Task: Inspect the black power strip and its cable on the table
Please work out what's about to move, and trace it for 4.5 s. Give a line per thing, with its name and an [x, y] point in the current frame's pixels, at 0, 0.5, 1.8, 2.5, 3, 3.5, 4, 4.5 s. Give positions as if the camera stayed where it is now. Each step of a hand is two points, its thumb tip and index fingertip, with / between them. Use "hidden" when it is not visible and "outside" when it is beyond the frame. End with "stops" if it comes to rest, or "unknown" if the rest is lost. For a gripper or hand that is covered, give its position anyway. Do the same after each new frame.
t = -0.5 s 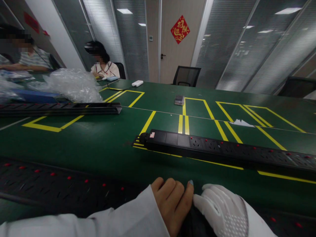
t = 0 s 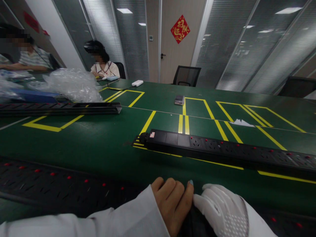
left hand: [187, 202]/[192, 181] [189, 204]/[193, 182] [189, 204]/[192, 182] [189, 204]/[193, 182] [188, 203]/[193, 182] [188, 203]/[193, 182] [191, 207]/[192, 181] [189, 204]/[193, 183]

